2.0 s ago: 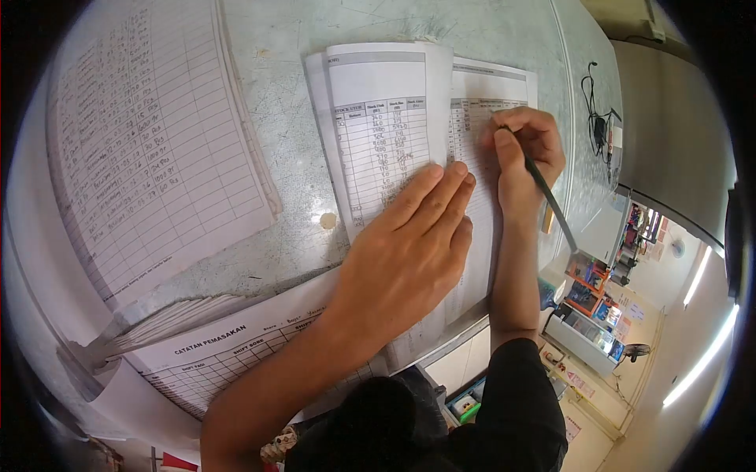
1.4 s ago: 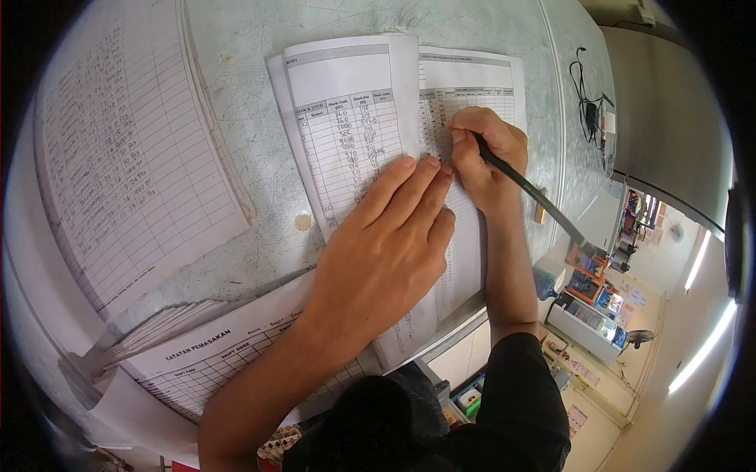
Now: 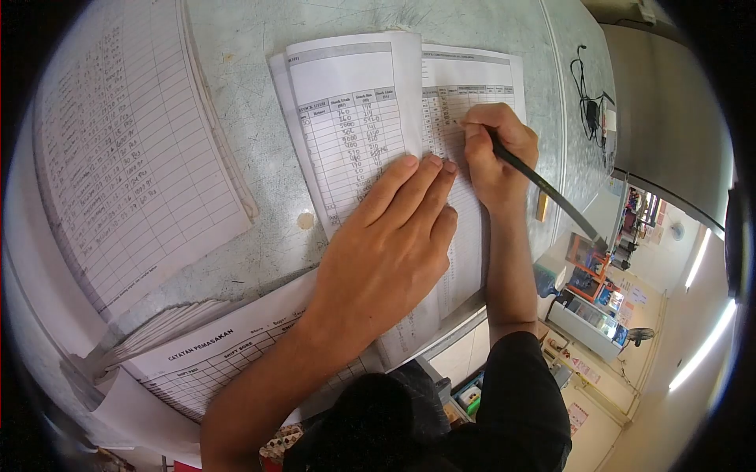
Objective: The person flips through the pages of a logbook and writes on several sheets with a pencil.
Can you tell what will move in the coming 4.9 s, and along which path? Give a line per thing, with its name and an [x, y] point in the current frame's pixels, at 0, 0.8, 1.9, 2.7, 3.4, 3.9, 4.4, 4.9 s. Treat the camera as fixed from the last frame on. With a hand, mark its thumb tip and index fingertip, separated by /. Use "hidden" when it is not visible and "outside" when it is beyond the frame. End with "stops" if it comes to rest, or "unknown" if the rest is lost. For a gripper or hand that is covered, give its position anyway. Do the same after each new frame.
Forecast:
dark green pencil: [532, 176] [517, 183] [547, 177] [533, 180] [524, 176] [520, 185] stops
right hand: [467, 131]/[464, 123] [455, 138]/[457, 132] [487, 117]/[483, 110] [483, 126]/[483, 115] [478, 130]/[482, 118] [464, 140]/[460, 135] stops

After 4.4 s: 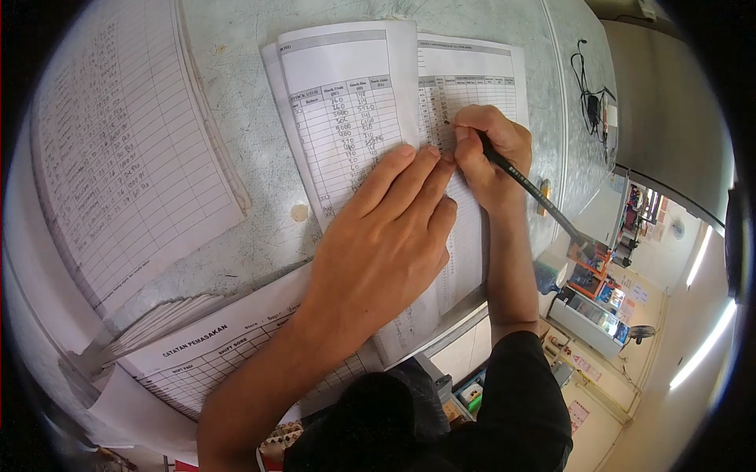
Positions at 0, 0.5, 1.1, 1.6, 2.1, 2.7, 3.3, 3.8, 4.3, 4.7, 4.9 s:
dark green pencil: [521, 179] [522, 179] [534, 183] [522, 183] [516, 185] [523, 181] [523, 188] [516, 188] [520, 186] [518, 177] [540, 190]
right hand: [456, 132]/[456, 126] [459, 132]/[459, 124] [475, 129]/[471, 129] [464, 137]/[459, 129] [463, 133]/[455, 130] [461, 135]/[457, 126] [466, 139]/[461, 133] [459, 141]/[456, 137] [458, 142]/[457, 134] [481, 117]/[485, 104] [480, 149]/[478, 144]

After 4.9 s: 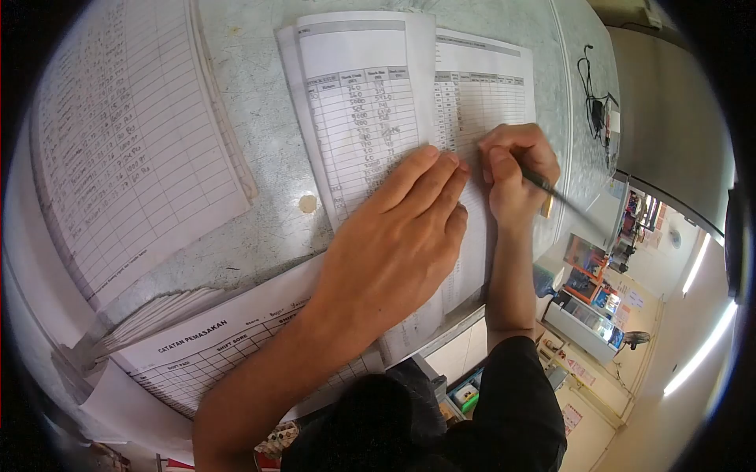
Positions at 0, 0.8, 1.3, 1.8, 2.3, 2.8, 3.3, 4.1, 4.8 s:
dark green pencil: [550, 190] [530, 189] [541, 188] [525, 192] [525, 193] [525, 191] [526, 191] [534, 197] [530, 196]
right hand: [492, 147]/[490, 142] [476, 144]/[472, 136] [485, 142]/[480, 138] [474, 151]/[470, 143] [471, 149]/[470, 142] [471, 150]/[469, 141] [476, 146]/[472, 138] [484, 149]/[480, 143] [473, 154]/[472, 147]

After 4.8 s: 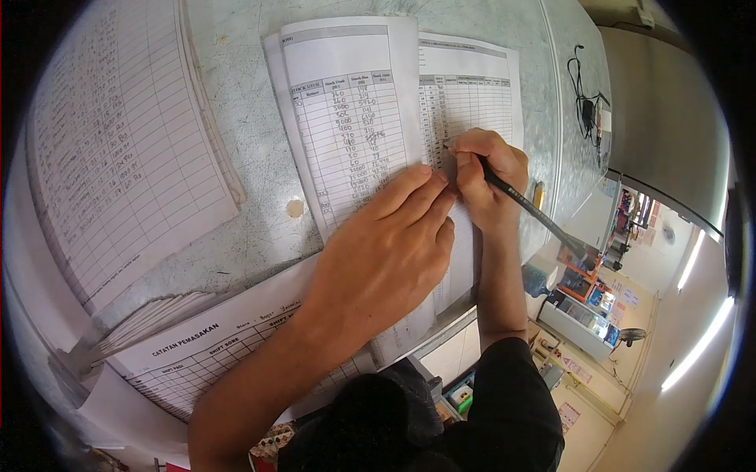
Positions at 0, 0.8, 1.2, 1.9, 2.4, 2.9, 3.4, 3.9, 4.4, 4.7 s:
dark green pencil: [517, 197] [518, 197] [519, 196] [549, 170] [555, 182] [554, 190] [533, 199] [531, 192] [521, 196] [522, 193]
right hand: [460, 156]/[459, 149] [461, 154]/[459, 145] [463, 153]/[460, 143] [500, 119]/[495, 113] [526, 127]/[538, 116] [517, 144]/[522, 135] [483, 155]/[483, 151] [480, 145]/[478, 144] [470, 151]/[466, 145] [469, 152]/[463, 146]

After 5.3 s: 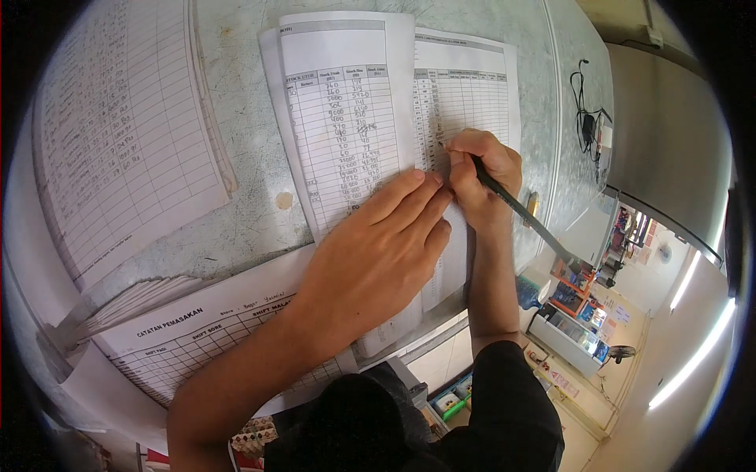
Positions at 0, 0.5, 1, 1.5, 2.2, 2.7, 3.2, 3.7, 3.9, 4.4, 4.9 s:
dark green pencil: [510, 201] [507, 199] [510, 198] [511, 198] [543, 197] [544, 193] [523, 206] [509, 203] stops
right hand: [453, 155]/[450, 148] [455, 151]/[451, 148] [452, 155]/[454, 146] [455, 154]/[453, 145] [492, 144]/[485, 143] [494, 144]/[491, 142] [471, 154]/[467, 152] [459, 159]/[454, 153] [454, 158]/[450, 155] stops

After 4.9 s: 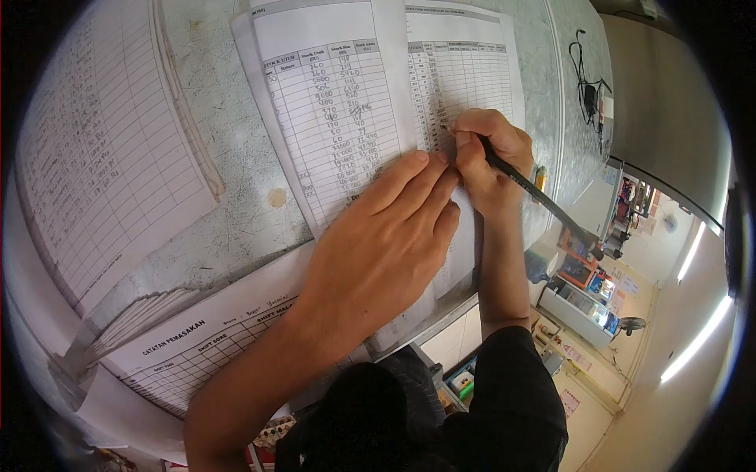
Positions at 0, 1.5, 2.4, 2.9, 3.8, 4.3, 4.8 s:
dark green pencil: [521, 179] [554, 177] [517, 193] [519, 190] [521, 188] [521, 186] [518, 193]
right hand: [456, 136]/[456, 130] [516, 126]/[513, 122] [454, 142]/[454, 137] [458, 141]/[455, 134] [460, 141]/[458, 132] [462, 138]/[458, 129] [455, 146]/[454, 140]

